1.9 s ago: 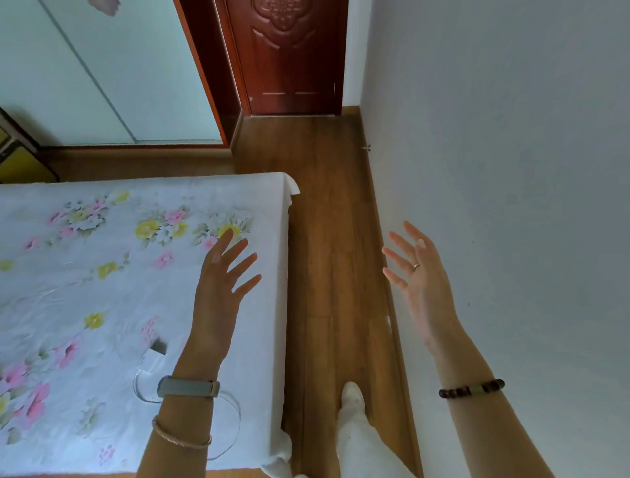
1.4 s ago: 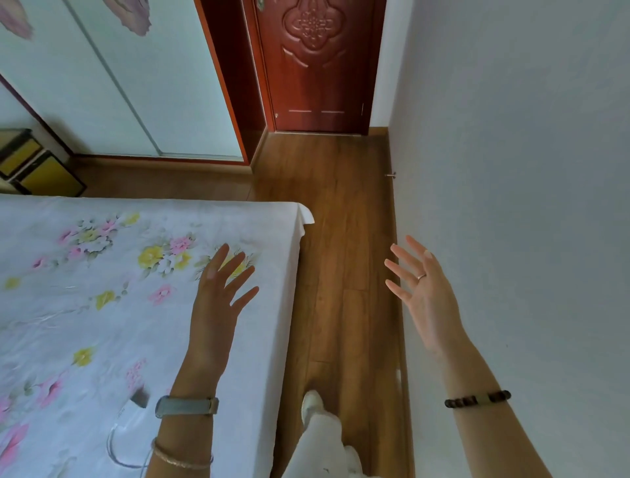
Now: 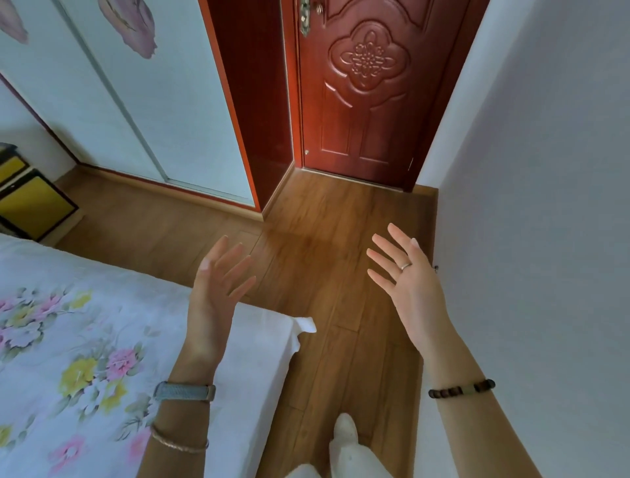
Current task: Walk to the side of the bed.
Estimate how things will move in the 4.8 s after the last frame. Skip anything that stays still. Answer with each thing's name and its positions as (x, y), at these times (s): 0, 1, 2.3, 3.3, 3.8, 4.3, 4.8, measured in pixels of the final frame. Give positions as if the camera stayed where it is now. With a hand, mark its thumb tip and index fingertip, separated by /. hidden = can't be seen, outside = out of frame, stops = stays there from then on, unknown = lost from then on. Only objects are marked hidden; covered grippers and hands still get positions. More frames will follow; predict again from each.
left hand: (215, 256)/(230, 236) (175, 113)/(175, 114) (55, 91)/(47, 87) outside outside outside outside
right hand: (407, 238)/(385, 224) (296, 83)/(280, 83) (135, 45)/(122, 49) outside outside outside outside

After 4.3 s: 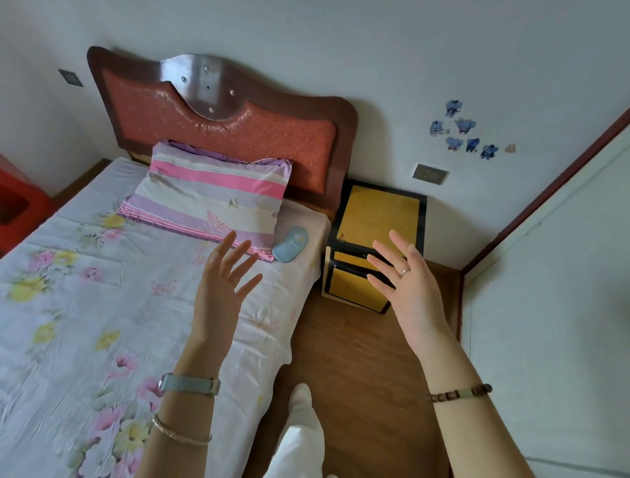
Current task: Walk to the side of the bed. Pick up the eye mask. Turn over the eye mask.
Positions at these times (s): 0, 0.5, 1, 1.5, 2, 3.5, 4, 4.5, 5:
blue and black eye mask: (291, 244) (291, 244) (291, 244) (291, 244) (291, 244) (286, 169) (284, 175) (296, 179) (297, 176)
left hand: (215, 253)/(234, 231) (216, 195)/(234, 188) (241, 189)/(252, 186) (261, 218)/(265, 217) (268, 249)/(269, 250) (261, 173)/(279, 182) (278, 167)/(275, 174) (284, 174)/(273, 176) (288, 174)/(294, 173)
right hand: (407, 247)/(390, 231) (348, 184)/(337, 181) (318, 163)/(310, 162) (307, 196)/(305, 199) (298, 217)/(299, 222) (287, 144)/(285, 144) (299, 159)/(292, 152) (302, 168)/(314, 172) (302, 174)/(301, 161)

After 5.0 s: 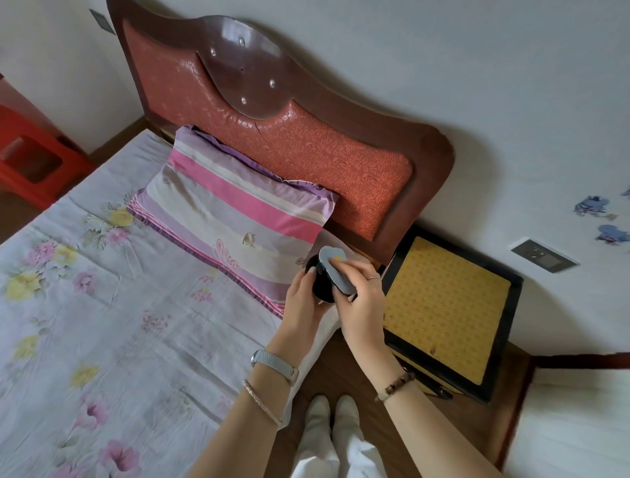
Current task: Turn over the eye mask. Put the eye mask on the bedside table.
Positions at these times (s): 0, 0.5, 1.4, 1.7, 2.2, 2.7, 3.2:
blue and black eye mask: (329, 274) (330, 277) (375, 308) (404, 308) (395, 298) (397, 298) (418, 297)
left hand: (314, 272)/(325, 264) (315, 272)/(324, 266) (356, 300)/(362, 296) (386, 302)/(391, 299) (377, 292)/(377, 288) (381, 292)/(379, 284) (368, 259)/(377, 250)
right hand: (334, 283)/(339, 259) (347, 280)/(341, 256) (395, 301)/(398, 295) (424, 308)/(427, 304) (415, 299)/(416, 298) (418, 301)/(414, 300) (480, 284)/(466, 273)

